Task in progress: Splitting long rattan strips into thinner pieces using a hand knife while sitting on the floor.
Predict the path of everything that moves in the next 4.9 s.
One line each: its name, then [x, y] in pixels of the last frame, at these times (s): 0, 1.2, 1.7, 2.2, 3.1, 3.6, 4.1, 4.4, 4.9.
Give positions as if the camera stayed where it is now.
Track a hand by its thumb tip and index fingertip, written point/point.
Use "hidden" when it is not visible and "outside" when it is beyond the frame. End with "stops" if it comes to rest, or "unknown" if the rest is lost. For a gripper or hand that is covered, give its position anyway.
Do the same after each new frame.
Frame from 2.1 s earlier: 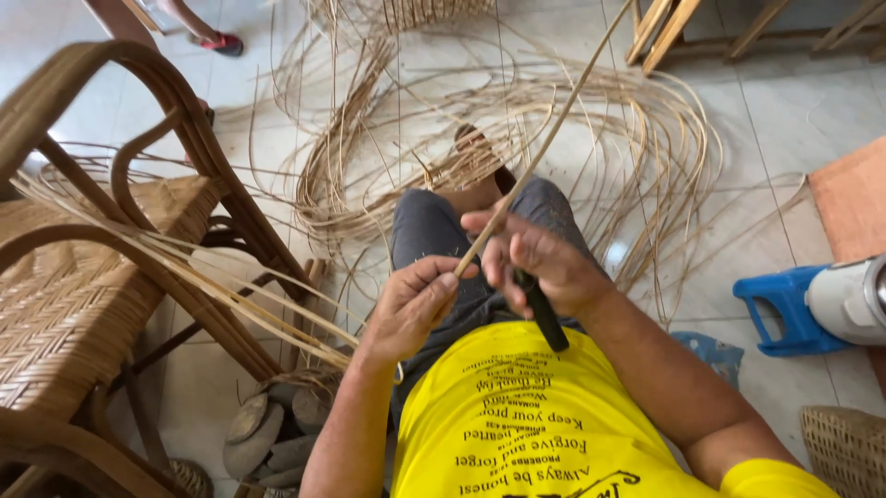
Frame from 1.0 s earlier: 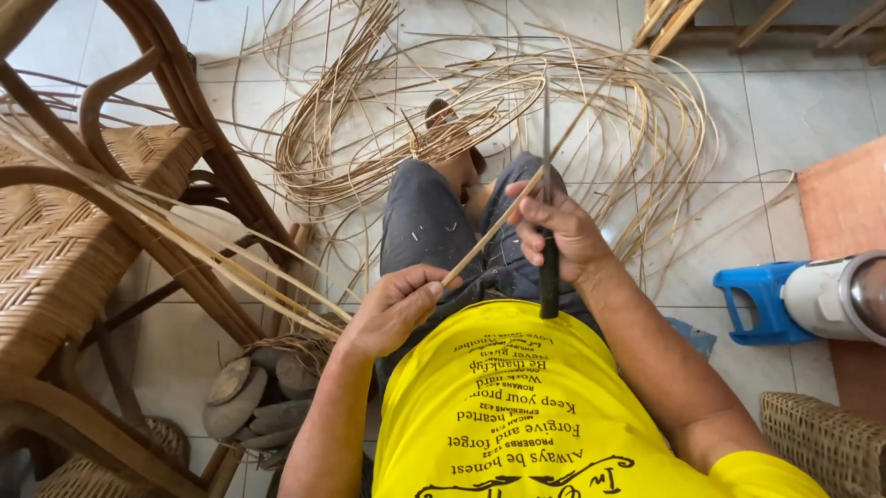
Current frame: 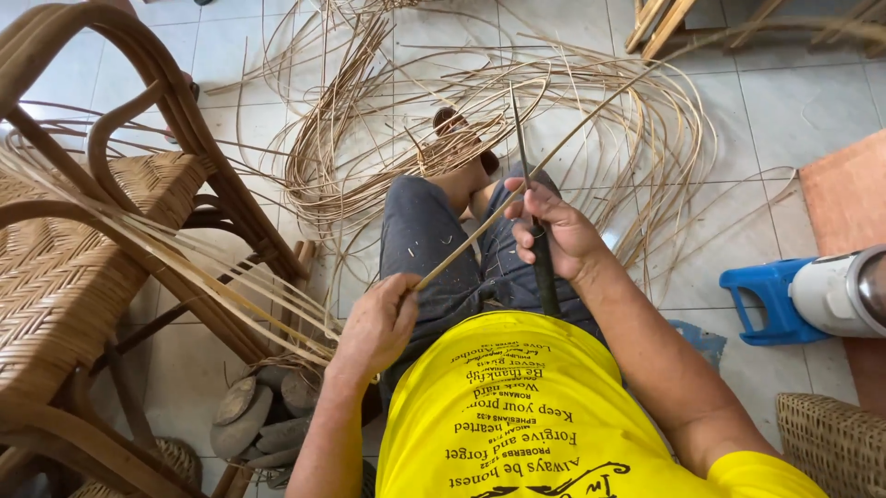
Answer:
black-handled knife: [532, 208] [511, 279] [533, 254] [471, 285] [466, 290] [469, 287] [465, 292] [467, 291] [525, 268]
long rattan strip: [440, 268] [470, 268] [469, 286] [470, 271] [468, 277] [471, 275] [469, 277] [471, 277] [472, 261]
left hand: [411, 297]/[422, 286] [452, 292]/[465, 293] [451, 309]/[459, 310] [464, 287]/[479, 286] [459, 292]/[473, 289] [459, 297]/[469, 295] [460, 295]/[472, 297] [462, 294]/[472, 297] [457, 281]/[465, 284]
right hand: [531, 194]/[514, 182] [504, 269]/[476, 234] [534, 230]/[511, 213] [482, 305]/[456, 260] [479, 313]/[455, 265] [484, 305]/[459, 269] [482, 309]/[457, 268] [483, 309]/[458, 269] [514, 242]/[494, 210]

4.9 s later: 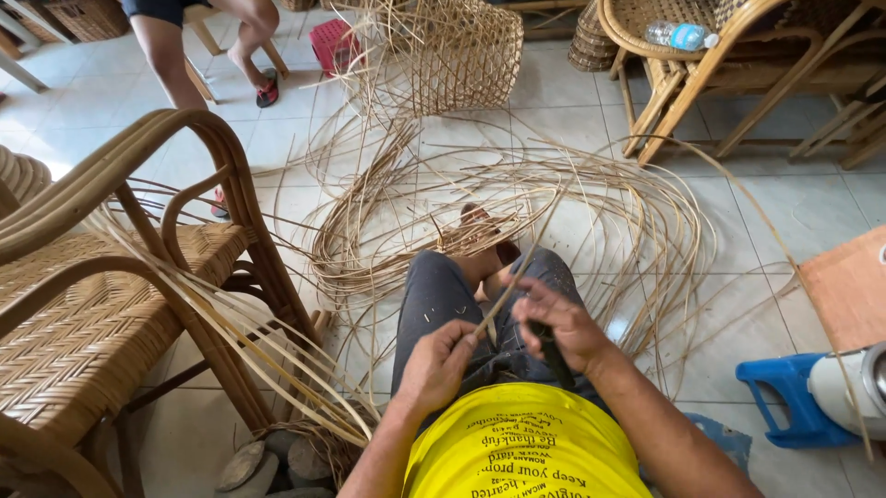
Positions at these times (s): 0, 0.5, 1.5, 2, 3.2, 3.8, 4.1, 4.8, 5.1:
black-handled knife: [537, 328] [530, 340] [534, 319] [554, 299] [555, 297] [537, 272] [527, 275] [496, 294] [492, 294]
long rattan strip: [487, 320] [490, 312] [485, 295] [487, 297] [473, 300] [507, 290] [505, 295] [511, 288] [506, 284]
left hand: [473, 338]/[481, 342] [471, 331]/[486, 333] [461, 315]/[478, 318] [462, 319]/[477, 325] [443, 326]/[446, 324] [486, 305]/[503, 306] [477, 314]/[499, 314] [504, 306]/[505, 320] [502, 303]/[501, 317]
right hand: [527, 303]/[508, 274] [519, 316]/[499, 288] [528, 290]/[514, 268] [549, 271]/[535, 242] [554, 267]/[540, 243] [539, 280]/[523, 251] [535, 289]/[523, 259] [506, 310]/[493, 274] [501, 308]/[488, 273]

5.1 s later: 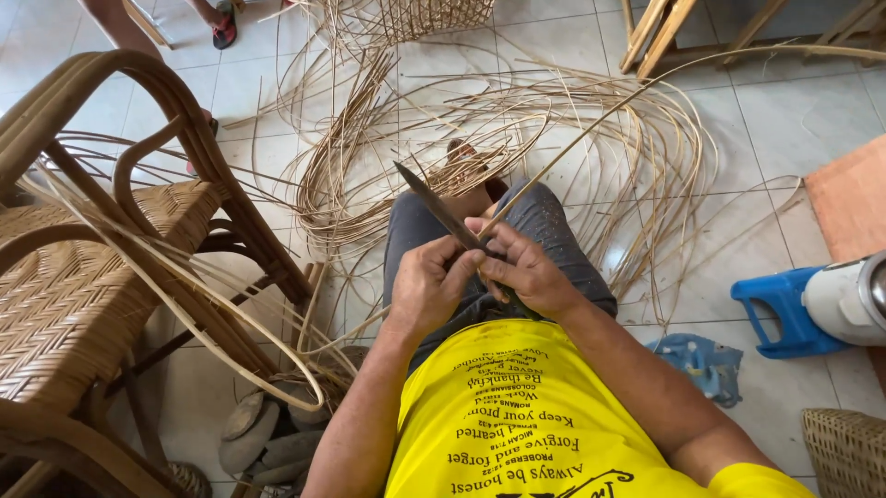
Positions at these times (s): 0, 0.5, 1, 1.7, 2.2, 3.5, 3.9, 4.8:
black-handled knife: [471, 243] [471, 238] [540, 242] [526, 253] [497, 217] [530, 272] [565, 232] [549, 230]
long rattan strip: [485, 231] [478, 237] [447, 256] [461, 236] [474, 250] [471, 264] [474, 264] [460, 282]
left hand: [480, 253]/[480, 267] [472, 252]/[459, 262] [438, 271]/[424, 283] [438, 257]/[456, 262] [459, 271]/[471, 270] [450, 290]/[468, 298] [446, 294]/[466, 304] [422, 303]/[438, 309]
right hand: [480, 257]/[466, 220] [479, 255]/[472, 223] [527, 231]/[517, 211] [482, 260]/[499, 242] [485, 237]/[492, 246] [515, 249]/[492, 216] [554, 204]/[535, 181] [536, 216]/[515, 210]

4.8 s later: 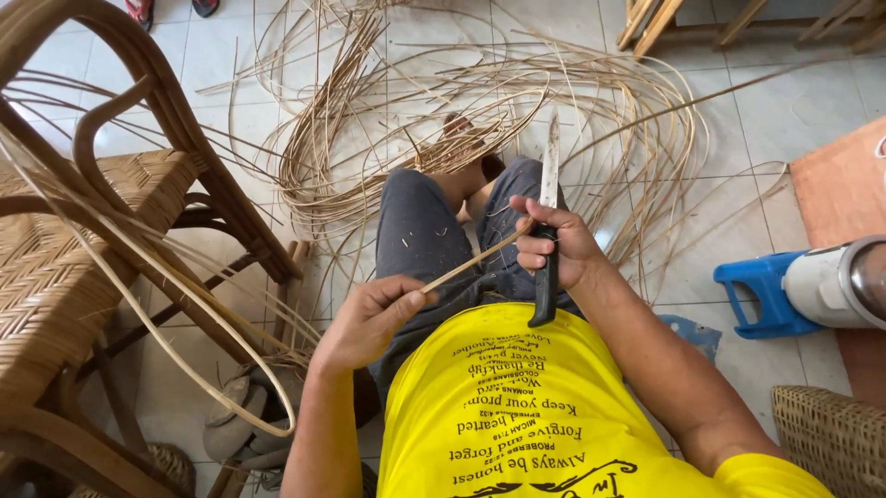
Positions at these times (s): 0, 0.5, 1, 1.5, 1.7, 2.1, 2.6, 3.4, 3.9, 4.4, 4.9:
black-handled knife: [548, 219] [557, 227] [612, 220] [691, 181] [656, 191] [612, 219] [597, 189] [562, 231] [492, 261] [549, 248] [518, 228]
long rattan strip: [457, 271] [491, 271] [516, 266] [489, 301] [485, 307] [457, 334] [455, 241] [483, 232] [481, 234] [478, 260] [488, 238]
left hand: [419, 294]/[436, 300] [467, 291]/[482, 282] [486, 290]/[498, 277] [442, 343]/[452, 332] [425, 351]/[436, 342] [393, 367]/[408, 367] [432, 270]/[444, 263] [461, 252]/[481, 247] [462, 257]/[480, 248] [450, 290]/[471, 287] [469, 268]/[485, 254]
right hand: [535, 203]/[514, 197] [545, 209]/[525, 200] [606, 191]/[593, 182] [682, 162]/[659, 162] [656, 165]/[637, 167] [600, 207]/[574, 213] [602, 155]/[573, 158] [555, 198]/[537, 158] [497, 264]/[483, 229] [527, 212]/[519, 200] [511, 217]/[489, 210]

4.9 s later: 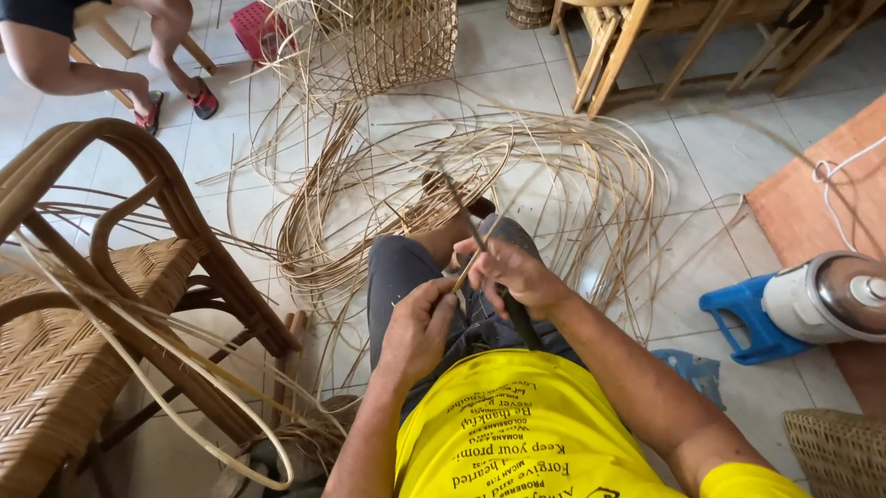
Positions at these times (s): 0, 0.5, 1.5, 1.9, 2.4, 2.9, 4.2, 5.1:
black-handled knife: [490, 263] [513, 284] [525, 283] [528, 258] [486, 277] [480, 295] [468, 303] [467, 278]
long rattan strip: [464, 274] [460, 289] [460, 301] [456, 316] [477, 279] [481, 276] [467, 283] [459, 300]
left hand: [448, 303]/[462, 288] [441, 317]/[459, 306] [440, 328]/[456, 317] [428, 346]/[443, 336] [474, 297]/[486, 282] [464, 295]/[475, 301] [472, 303]/[480, 303] [453, 307]/[467, 294]
right hand: [481, 253]/[463, 250] [497, 247]/[493, 273] [508, 246]/[493, 248] [526, 236]/[510, 231] [488, 261]/[480, 275] [494, 309]/[470, 266] [478, 313]/[455, 274] [462, 296]/[460, 281]

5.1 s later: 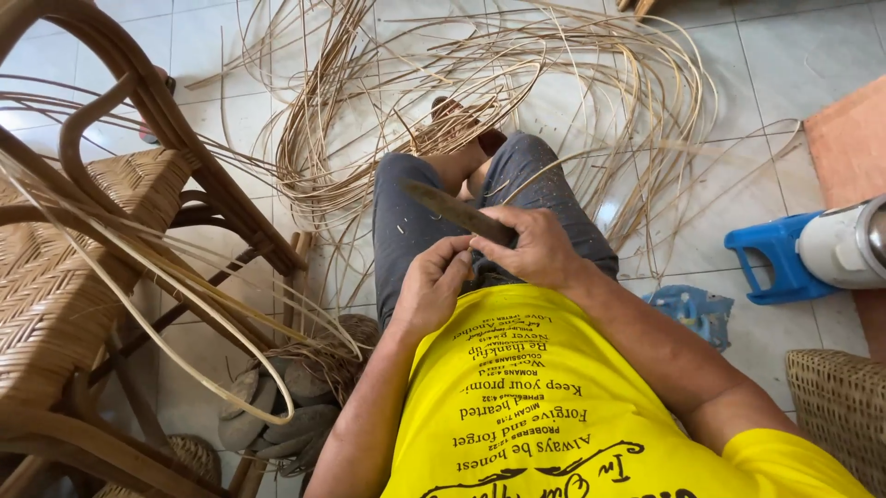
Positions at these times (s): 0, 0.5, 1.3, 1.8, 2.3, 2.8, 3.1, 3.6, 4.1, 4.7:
black-handled knife: [485, 225] [579, 160] [535, 180] [595, 245] [569, 222] [544, 266] [601, 181] [556, 248] [554, 264] [543, 217]
long rattan strip: [473, 249] [473, 235] [482, 233] [465, 230] [480, 237] [481, 248] [478, 251] [506, 231] [511, 239] [524, 211]
left hand: [467, 257]/[483, 243] [457, 259]/[475, 246] [461, 259]/[479, 246] [446, 254]/[464, 246] [457, 262]/[476, 258] [462, 269]/[481, 264] [445, 283]/[466, 276] [487, 257]/[501, 252] [490, 271]/[509, 263] [525, 242]/[530, 212]
right hand: [477, 245]/[476, 228] [542, 168]/[544, 175] [509, 197]/[511, 200] [577, 191]/[544, 190] [550, 186]/[528, 146] [521, 242]/[503, 220] [597, 158]/[578, 137] [538, 207]/[522, 198] [539, 244]/[518, 222] [543, 214]/[535, 187]

